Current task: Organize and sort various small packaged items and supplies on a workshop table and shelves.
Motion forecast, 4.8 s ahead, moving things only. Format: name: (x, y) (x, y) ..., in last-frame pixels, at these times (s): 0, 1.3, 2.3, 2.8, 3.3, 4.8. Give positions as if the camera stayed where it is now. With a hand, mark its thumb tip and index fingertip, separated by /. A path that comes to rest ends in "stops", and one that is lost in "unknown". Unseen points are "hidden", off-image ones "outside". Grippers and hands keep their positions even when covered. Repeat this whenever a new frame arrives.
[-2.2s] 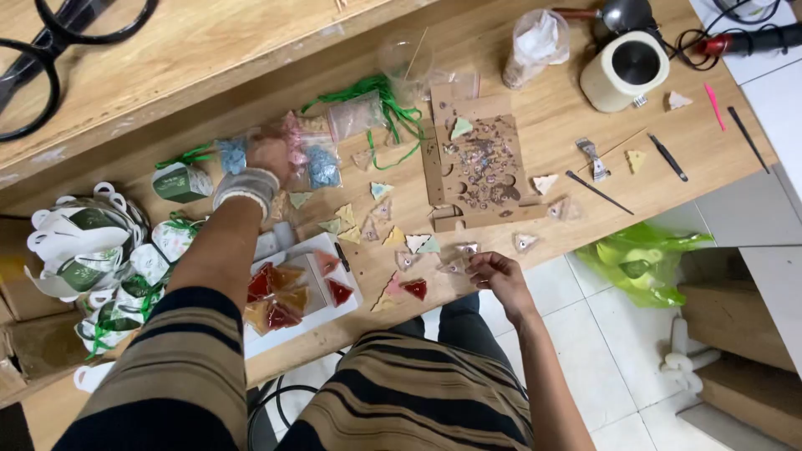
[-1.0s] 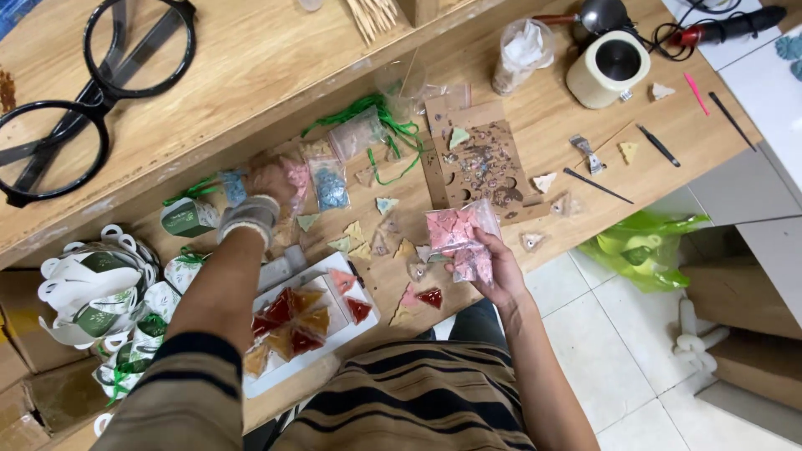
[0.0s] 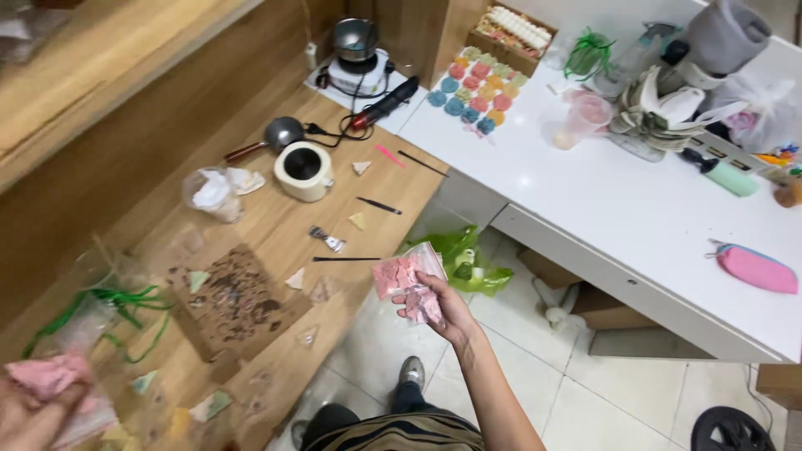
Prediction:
zip bag of pink pieces: (411, 281) (583, 223) (500, 167) (536, 173) (534, 178) (551, 185)
small bag of pink pieces: hidden (560, 87) (560, 87) (560, 87) (560, 87) (533, 94)
clear plastic cup: (578, 120) (501, 110) (422, 82) stops
right hand: (423, 279)/(407, 278) (613, 201)/(599, 198) (519, 141)/(513, 142) (559, 150)/(554, 150) (556, 156)/(548, 158) (571, 168)/(565, 167)

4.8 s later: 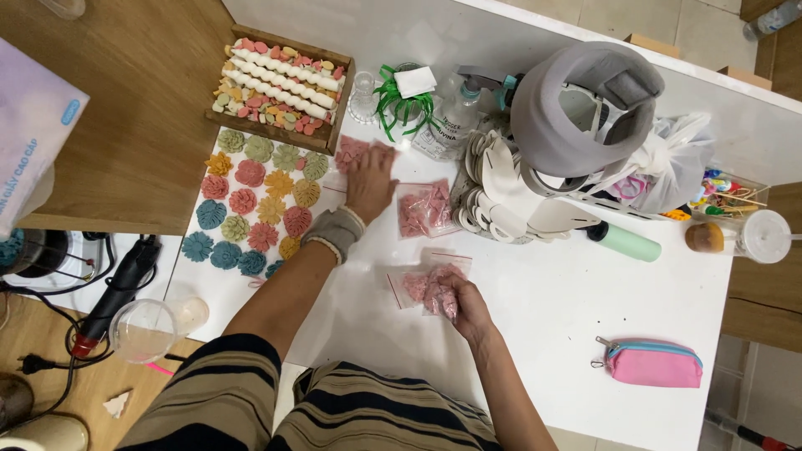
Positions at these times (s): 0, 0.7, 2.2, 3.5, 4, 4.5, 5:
zip bag of pink pieces: (430, 286) (431, 289) (395, 188) stops
small bag of pink pieces: (380, 157) (399, 174) hidden hidden hidden hidden hidden
left hand: (396, 184)/(391, 153) (434, 232)/(445, 204) (381, 174)/(377, 151) outside outside outside outside
right hand: (442, 281)/(436, 276) (445, 286)/(440, 279) (431, 220)/(431, 209) (296, 400)/(294, 401) outside outside outside

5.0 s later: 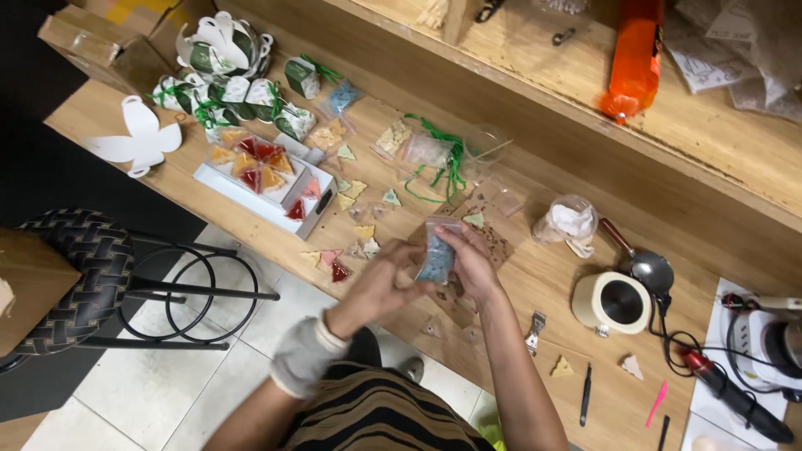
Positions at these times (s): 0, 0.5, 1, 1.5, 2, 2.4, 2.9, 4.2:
zip bag of blue pieces: (437, 256) (436, 206) (444, 202) (439, 199) (493, 244) outside outside outside
zip bag of blue pieces: (340, 98) (340, 98) (364, 101) (383, 103) (484, 183) outside outside outside
left hand: (429, 285)/(416, 244) (352, 144)/(361, 126) (371, 123)/(376, 118) (377, 110)/(374, 96) (482, 189)/(489, 170) outside outside outside
right hand: (440, 229)/(436, 221) (460, 206)/(459, 202) (473, 240)/(473, 239) (464, 235)/(462, 236) (519, 273)/(506, 262) outside outside outside

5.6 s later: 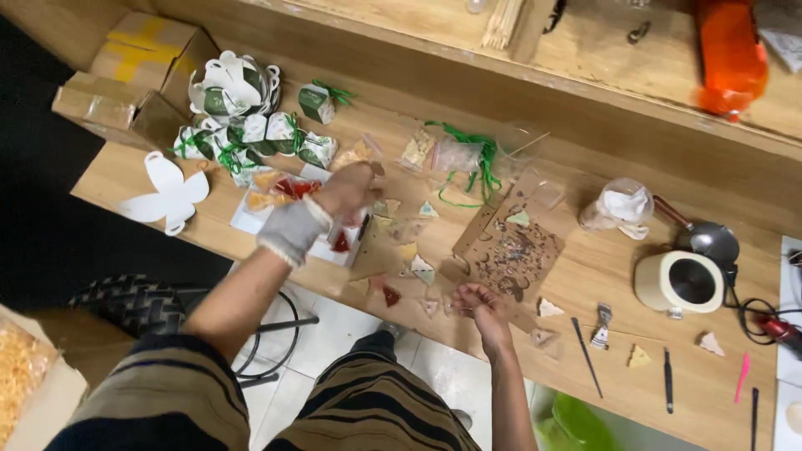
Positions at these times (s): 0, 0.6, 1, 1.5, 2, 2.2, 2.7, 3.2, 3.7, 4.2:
zip bag of yellow pieces: (355, 155) (372, 119) (459, 195) (512, 252) (549, 309) outside outside outside outside outside
zip bag of cream pieces: (417, 149) (417, 149) (417, 149) (432, 144) (522, 218) (617, 443) outside outside outside outside
left hand: (385, 195)/(383, 175) (381, 142)/(378, 132) (439, 197)/(458, 182) (440, 154)/(432, 118) (492, 217)/(515, 204) (581, 393)/(597, 396) outside outside outside outside
right hand: (471, 287)/(465, 287) (465, 257)/(459, 257) (468, 213)/(468, 216) (520, 277)/(517, 276) (561, 316)/(541, 301) (624, 414)/(594, 380) outside outside outside outside

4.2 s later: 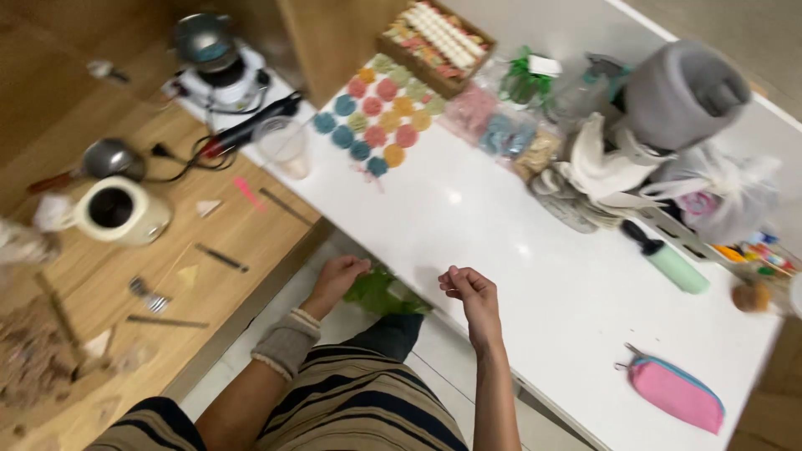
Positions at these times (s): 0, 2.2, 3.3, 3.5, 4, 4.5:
zip bag of pale beige pieces: hidden outside (453, 218) (503, 131) (565, 88) (565, 88)
left hand: (367, 261)/(368, 273) outside (426, 229)/(418, 213) (473, 154)/(461, 143) (436, 178)/(436, 184) (356, 290)/(355, 293)
right hand: (451, 268)/(442, 286) (98, 405)/(95, 405) (476, 289)/(456, 284) (502, 262)/(487, 263) (492, 235)/(483, 245) (418, 289)/(413, 297)

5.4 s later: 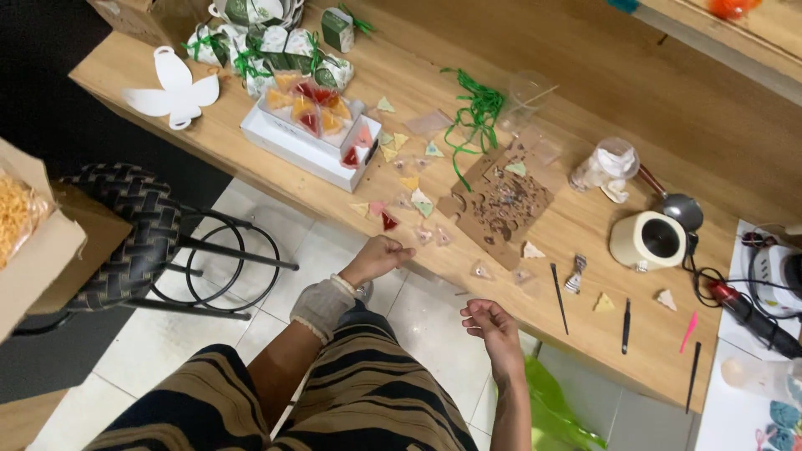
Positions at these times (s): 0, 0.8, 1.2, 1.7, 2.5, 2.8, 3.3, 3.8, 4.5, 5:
empty clear zip bag: (429, 124) (422, 132) (406, 177) (408, 211) (358, 261) (330, 253) (328, 264) (424, 251) (411, 96) (411, 96)
empty clear zip bag: (539, 147) (539, 147) (539, 147) (539, 147) (539, 147) (527, 179) (539, 178) (438, 248) (451, 77) (451, 77)
bundle of green ribbons: (479, 110) (479, 110) (479, 110) (479, 110) (479, 110) (479, 110) (479, 110) (479, 110) (487, 129) (481, 122)
left hand: (413, 254)/(405, 263) (323, 221)/(326, 226) (368, 194)/(374, 194) (398, 224)/(409, 185) (368, 237)/(367, 245) (347, 225)/(352, 228) (351, 245)/(349, 238) (443, 227)/(440, 216) (472, 136)/(478, 116) (476, 101)/(475, 98)
right hand: (475, 306)/(468, 307) (408, 155)/(415, 145) (412, 219)/(407, 212) (420, 225)/(422, 224) (398, 237)/(395, 233) (532, 175)/(530, 171) (544, 160)/(544, 155) (471, 236)/(483, 218) (502, 301)/(504, 299) (473, 300)/(476, 299)

